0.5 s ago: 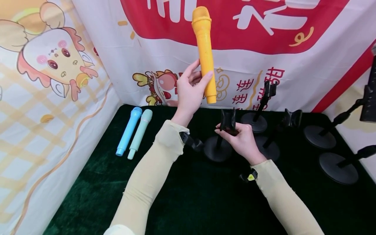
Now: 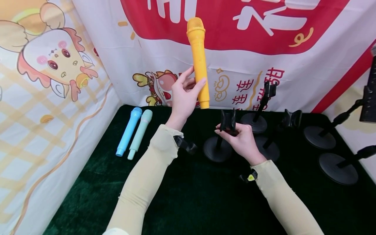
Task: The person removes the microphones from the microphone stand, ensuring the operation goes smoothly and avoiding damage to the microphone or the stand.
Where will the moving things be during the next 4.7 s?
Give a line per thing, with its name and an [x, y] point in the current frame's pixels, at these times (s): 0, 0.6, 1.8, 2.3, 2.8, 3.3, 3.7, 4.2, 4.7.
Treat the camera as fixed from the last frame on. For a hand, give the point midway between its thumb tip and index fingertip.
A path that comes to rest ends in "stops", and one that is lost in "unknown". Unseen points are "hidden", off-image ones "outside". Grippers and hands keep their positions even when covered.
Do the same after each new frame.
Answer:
yellow microphone: [200, 63] [192, 76] [178, 96] [169, 110] [164, 121] [156, 129] [153, 134] stops
left hand: [198, 73] [189, 83] [175, 102] [167, 114] [160, 124] [152, 132] [149, 136] [148, 137] [150, 127]

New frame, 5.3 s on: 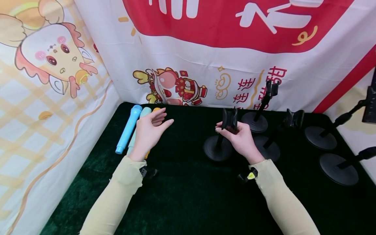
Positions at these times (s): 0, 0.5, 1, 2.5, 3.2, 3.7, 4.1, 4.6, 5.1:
black round-base microphone stand: [222, 135] [222, 135] [222, 136] [222, 136] [222, 138] [222, 138] [222, 138] [224, 139] [241, 143]
left hand: [167, 113] [199, 114] [218, 118] [225, 116] [225, 120] [224, 122] [224, 122] [226, 123] [220, 130]
right hand: [215, 127] [214, 127] [216, 128] [215, 131] [216, 132] [215, 134] [215, 138] [217, 139] [232, 142]

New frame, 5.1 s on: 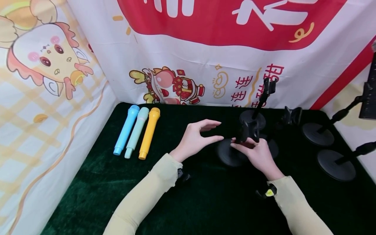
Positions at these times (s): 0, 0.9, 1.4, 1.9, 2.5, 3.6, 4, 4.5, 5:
black round-base microphone stand: [239, 142] [306, 147] [311, 131] [299, 108] stops
black speckled microphone with silver head: [370, 85] [370, 85] [370, 85] [370, 85] [370, 85] [370, 85] [370, 85] [370, 93] [369, 86]
black round-base microphone stand: [338, 116] [338, 116] [338, 116] [338, 116] [338, 116] [338, 116] [341, 117] [338, 114] [330, 120]
left hand: [218, 129] [216, 133] [216, 134] [216, 136] [217, 136] [218, 137] [218, 137] [216, 136] [214, 133]
right hand: [230, 141] [288, 150] [297, 131] [290, 112] [290, 112] [332, 117] [335, 110] [336, 106] [327, 111]

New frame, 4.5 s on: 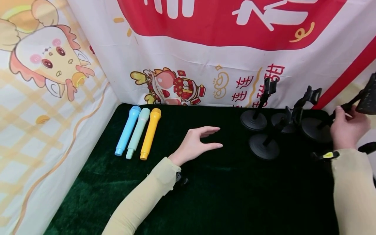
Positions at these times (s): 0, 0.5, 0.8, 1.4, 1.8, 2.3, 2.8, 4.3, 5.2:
black speckled microphone with silver head: [370, 93] [367, 85] [365, 86] [358, 79] [337, 72] [274, 82] [245, 84] [236, 88] [236, 85]
black round-base microphone stand: [339, 114] [331, 120] [325, 126] [316, 134] [290, 134] [251, 134] [233, 130] [227, 130] [227, 129]
left hand: [217, 136] [215, 133] [214, 131] [212, 128] [209, 126] [208, 124] [208, 123] [226, 95] unknown
right hand: [338, 105] [328, 110] [323, 116] [316, 116] [288, 121] [247, 122] [227, 120] [221, 121] [221, 121]

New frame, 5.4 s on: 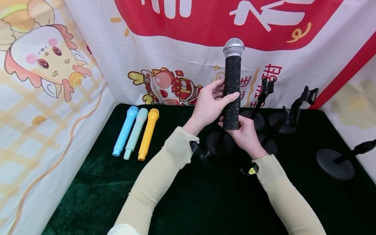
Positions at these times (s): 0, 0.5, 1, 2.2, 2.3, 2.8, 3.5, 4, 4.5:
black speckled microphone with silver head: [232, 84] [232, 79] [233, 78] [233, 79] [233, 79] [235, 76] [234, 73] [234, 69] [235, 66]
left hand: [230, 86] [231, 81] [230, 80] [229, 91] [230, 91] [230, 89] [230, 85] [231, 81] [230, 77]

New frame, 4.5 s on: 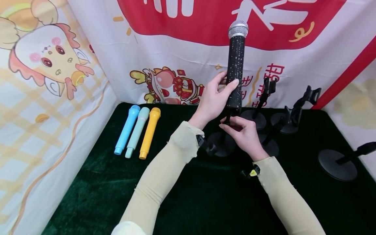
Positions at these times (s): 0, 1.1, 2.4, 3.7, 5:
black speckled microphone with silver head: [236, 65] [236, 67] [239, 57] [211, 44] [183, 92]
left hand: [232, 76] [231, 87] [232, 79] [208, 73] [180, 109]

